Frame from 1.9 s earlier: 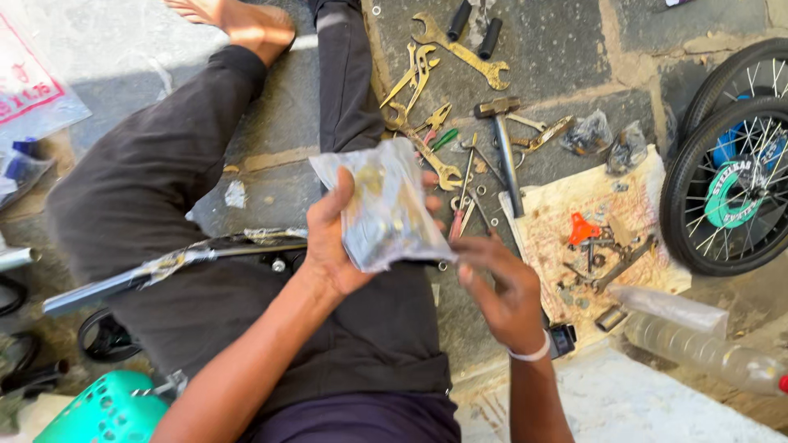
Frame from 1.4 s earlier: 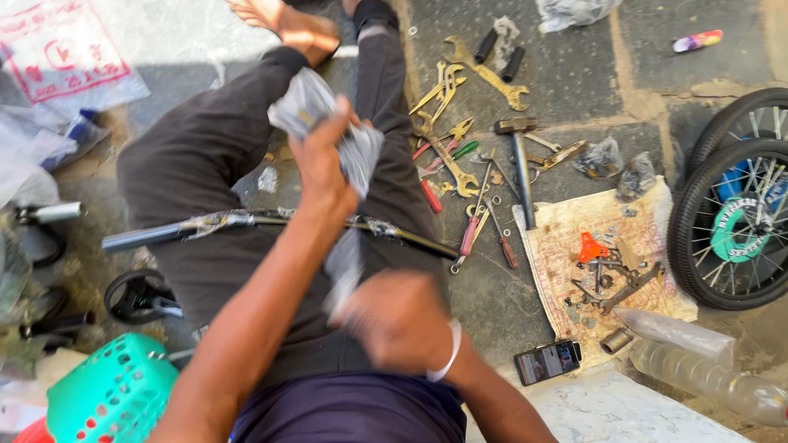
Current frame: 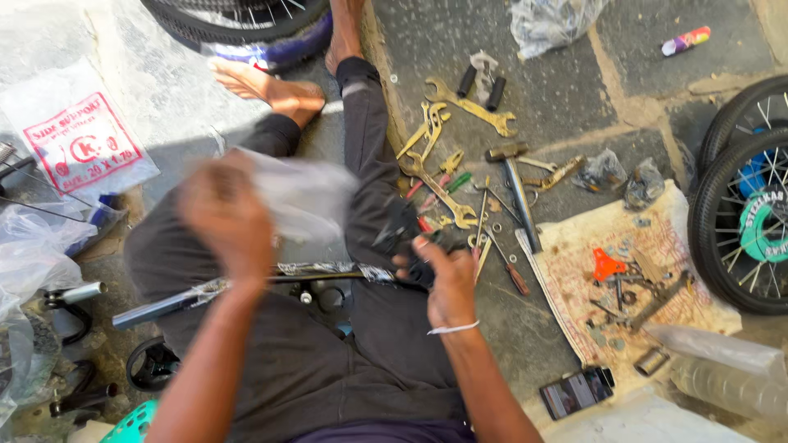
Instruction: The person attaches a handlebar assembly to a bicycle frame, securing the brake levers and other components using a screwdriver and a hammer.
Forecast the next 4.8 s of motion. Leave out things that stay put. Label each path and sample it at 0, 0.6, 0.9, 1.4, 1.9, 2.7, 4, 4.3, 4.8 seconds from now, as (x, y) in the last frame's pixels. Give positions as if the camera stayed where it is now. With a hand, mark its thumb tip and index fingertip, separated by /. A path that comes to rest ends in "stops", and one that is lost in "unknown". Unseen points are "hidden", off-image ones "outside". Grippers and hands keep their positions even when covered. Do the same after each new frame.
black bicycle handlebar: (302, 274) (298, 266) (303, 268) (312, 263) (312, 263) (274, 268) (283, 270) stops
black brake lever: (400, 228) (454, 237) (444, 262) (303, 286) (370, 272) (442, 267) (422, 251) stops
black brake lever: (425, 261) (475, 282) (482, 283) (544, 305) hidden hidden (493, 291) (492, 285) (280, 283)
left hand: (229, 166)/(231, 175) (360, 279)/(351, 260) (379, 283)/(373, 248) (332, 275)/(327, 290) (350, 264)/(379, 265) (347, 274)/(321, 270) (288, 315)/(286, 312) (319, 315)/(318, 309) (273, 299)/(305, 313)
right hand: (420, 244)/(416, 241) (484, 253)/(471, 255) (466, 280)/(467, 266) (541, 290)/(541, 289) (476, 281)/(474, 278) (455, 265)/(432, 271) (525, 284)/(531, 287) (496, 273)/(513, 279) (303, 342)/(306, 317)

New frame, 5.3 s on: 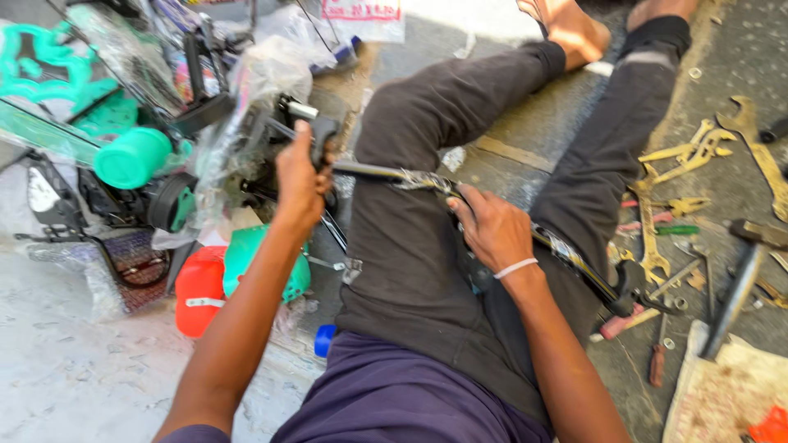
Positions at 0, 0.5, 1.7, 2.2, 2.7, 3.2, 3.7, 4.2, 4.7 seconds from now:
black bicycle handlebar: (483, 207) (483, 202) (484, 210) (490, 210) (470, 215) (461, 214) (459, 221) (453, 217) (457, 222)
black brake lever: (632, 289) (632, 289) (632, 289) (632, 289) (618, 292) (604, 294) (578, 280) (583, 269) (587, 267)
black brake lever: (320, 139) (337, 133) (409, 135) (417, 136) (395, 150) (380, 143) (390, 151) (398, 149) (398, 149)
left hand: (300, 123)/(325, 145) (315, 125)/(337, 150) (388, 138)/(403, 150) (415, 160)/(421, 153) (406, 167)/(411, 157) (409, 167)/(418, 171) (415, 177)/(427, 183) (538, 269)/(579, 255) (540, 270)/(570, 253)
right hand: (451, 204)/(462, 188) (451, 201)/(464, 190) (462, 198)/(475, 188) (471, 204)/(480, 194) (571, 277)/(616, 232) (572, 313)/(593, 257) (546, 287)/(576, 238) (561, 292)/(585, 233) (564, 292)/(585, 236)

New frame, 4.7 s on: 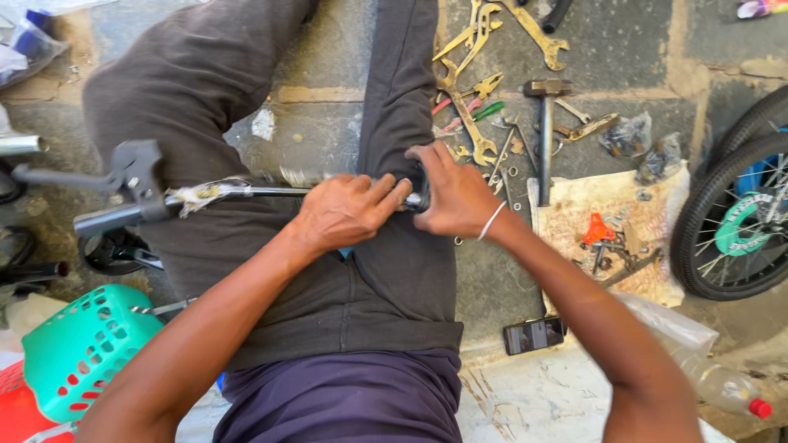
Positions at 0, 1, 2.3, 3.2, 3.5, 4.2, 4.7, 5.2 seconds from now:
black bicycle handlebar: (295, 191) (286, 185) (298, 181) (287, 180) (290, 177) (293, 164) (286, 163) (279, 173)
black brake lever: (421, 188) (434, 147) stops
black ribbed rubber grip: (557, 15) (557, 15) (518, 230) (474, 193) (475, 186) (454, 172) stops
black ribbed rubber grip: outside outside hidden hidden hidden outside (536, 2) (573, 33)
left hand: (387, 209)/(403, 180) (384, 206)/(395, 173) (406, 209)/(407, 175) (409, 208)/(407, 178) (407, 208)/(405, 179) (399, 206)/(399, 169) (402, 195)/(396, 158) (395, 211)/(386, 175)
right hand: (418, 215)/(410, 154) (523, 77)/(536, 62) (492, 244)/(495, 229) (450, 221)/(454, 189) (469, 200)/(472, 182) (502, 23)/outside (518, 51)/(524, 38) (549, 56)/(563, 54)

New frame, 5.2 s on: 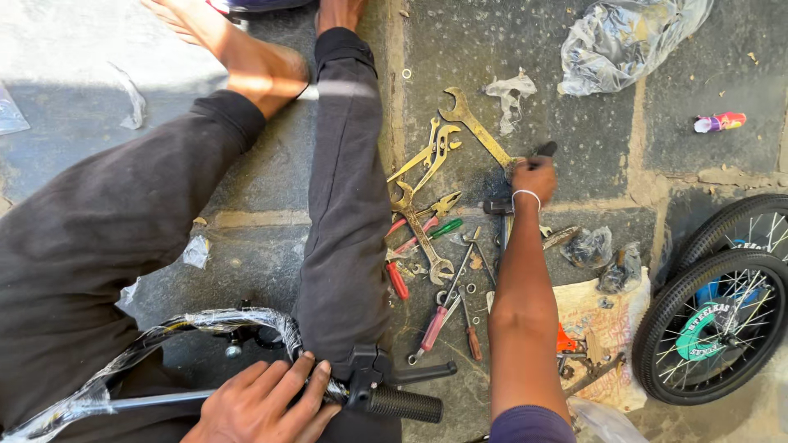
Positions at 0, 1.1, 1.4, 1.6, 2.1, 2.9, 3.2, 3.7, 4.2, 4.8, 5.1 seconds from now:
black bicycle handlebar: (191, 381) (214, 351) (212, 353) (220, 347) (233, 329) (234, 342) (227, 381) (5, 269) (82, 151) (192, 149) (194, 144)
black brake lever: (369, 372) (369, 372) (369, 372) (369, 372) (369, 372) (369, 372) (417, 347) (152, 224) (128, 72) (286, 13) outside
black brake lever: outside outside outside outside outside outside outside outside (149, 262) hidden hidden
black ribbed rubber grip: (405, 404) (405, 404) (405, 404) (405, 404) (405, 404) (405, 404) (432, 385) (228, 231) (166, 88) (498, 46) (287, 14)
black ribbed rubber grip: (542, 153) outside outside outside outside outside outside outside (137, 327) (223, 233) (267, 185)
left hand: (333, 404)/(324, 365) outside outside outside outside outside outside (210, 222)/(179, 193) (188, 106)/(167, 82) (259, 136)/(217, 92) (254, 114)/(203, 83)
right hand: (520, 157)/(535, 155) (61, 425)/(35, 401) (68, 414)/(50, 391) (70, 407)/(52, 388) (72, 399)/(56, 384) (182, 366)/(148, 344) (189, 400)/(165, 373) (485, 188)/(484, 180) (446, 264)/(455, 259) (449, 179)/(452, 187) (481, 194)/(481, 195)

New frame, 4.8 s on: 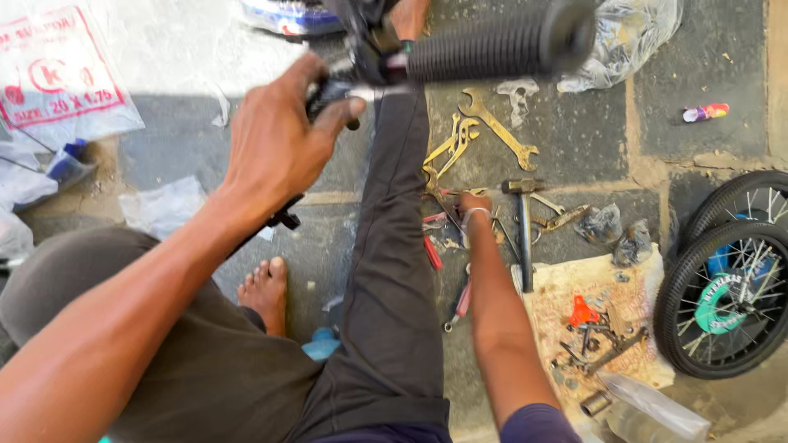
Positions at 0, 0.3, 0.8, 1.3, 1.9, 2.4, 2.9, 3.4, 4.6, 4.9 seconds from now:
black bicycle handlebar: (314, 111) (313, 110) (314, 98) (332, 81) (332, 87) (322, 92) (336, 98) (334, 73) (243, 3) outside
black brake lever: (367, 37) (374, 20) outside outside outside (411, 10) outside hidden outside (460, 1)
black ribbed rubber grip: (492, 49) (365, 38) (427, 30) outside (482, 27) (458, 62) (453, 27) outside (516, 30) (524, 9)
black ribbed rubber grip: (325, 168) (352, 138) (352, 127) (354, 136) (331, 155) (314, 156) (342, 170) (377, 158) hidden hidden
pink-handled pliers: (441, 218) (441, 218) (461, 202) (528, 232) hidden (530, 113) hidden outside (671, 197) (711, 156)
left hand: (356, 98)/(329, 79) (353, 87)/(322, 74) (352, 88)/(317, 84) (382, 66)/(341, 59) (389, 94)/(356, 71) (386, 102)/(350, 82) (390, 99)/(360, 72) (376, 52)/(321, 45) outside/(78, 12) outside/(72, 23)
right hand: (461, 193)/(464, 200) (490, 203)/(489, 204) (476, 221)/(484, 209) (526, 228)/(517, 213) (724, 38)/outside (569, 103)/(609, 45) (660, 108)/(754, 23) (599, 198)/(649, 180) (573, 165)/(585, 169) (588, 150)/(596, 155)

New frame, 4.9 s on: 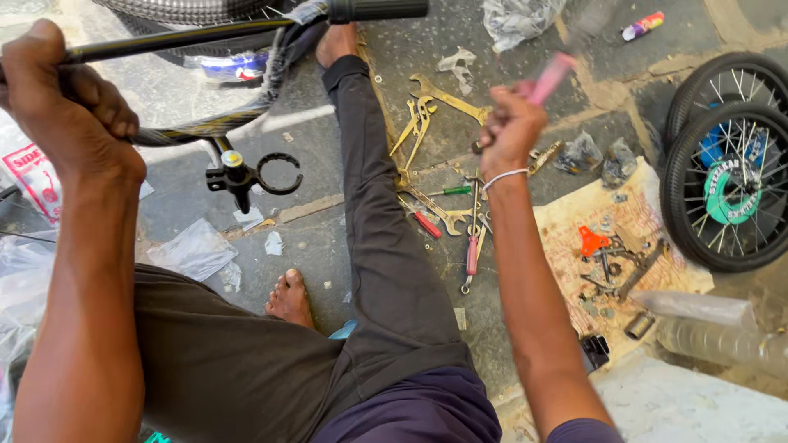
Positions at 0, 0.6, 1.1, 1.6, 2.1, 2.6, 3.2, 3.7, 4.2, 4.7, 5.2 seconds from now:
black bicycle handlebar: (185, 47) (193, 63) (199, 78) (247, 201) (280, 244) (262, 245) (238, 220) (286, 193) (297, 214) stops
black brake lever: (349, 19) (365, 28) (350, 29) (402, 143) (373, 203) (356, 206) (380, 158) (373, 155) (374, 173) (372, 170) (378, 167)
black brake lever: outside outside outside (22, 190) (159, 241) (145, 240) (70, 229) (181, 192) (189, 237) (189, 242) (196, 234)
black ribbed rubber grip: (389, 7) (419, 48) (401, 41) (461, 181) (401, 227) (401, 230) (413, 182) (398, 171) (411, 187) stops
black ribbed rubber grip: hidden hidden hidden outside (120, 291) (88, 291) (25, 301) (150, 236) (173, 272) (169, 279) (173, 269)
pink-handled pliers: (560, 68) (534, 81) (472, 256) (435, 283) (435, 283) (435, 283) hidden hidden hidden hidden hidden
left hand: (54, 41)/(72, 97) (47, 52)/(79, 115) (70, 85)/(99, 132) (139, 201)/(149, 212) (215, 258)/(209, 243) (154, 252)/(127, 248) (126, 272)/(81, 264) (195, 228)/(177, 210) (224, 206)/(199, 229) (222, 217)/(209, 232) (229, 208)/(212, 223)
right hand: (494, 103)/(504, 106) (478, 129)/(490, 128) (465, 265)/(473, 269) (487, 158)/(462, 164) (402, 207)/(410, 231) (406, 203)/(404, 227) (427, 181)/(438, 180) (396, 184)/(412, 175) (402, 186)/(415, 188) (408, 183)/(419, 189) (409, 186)/(417, 185)

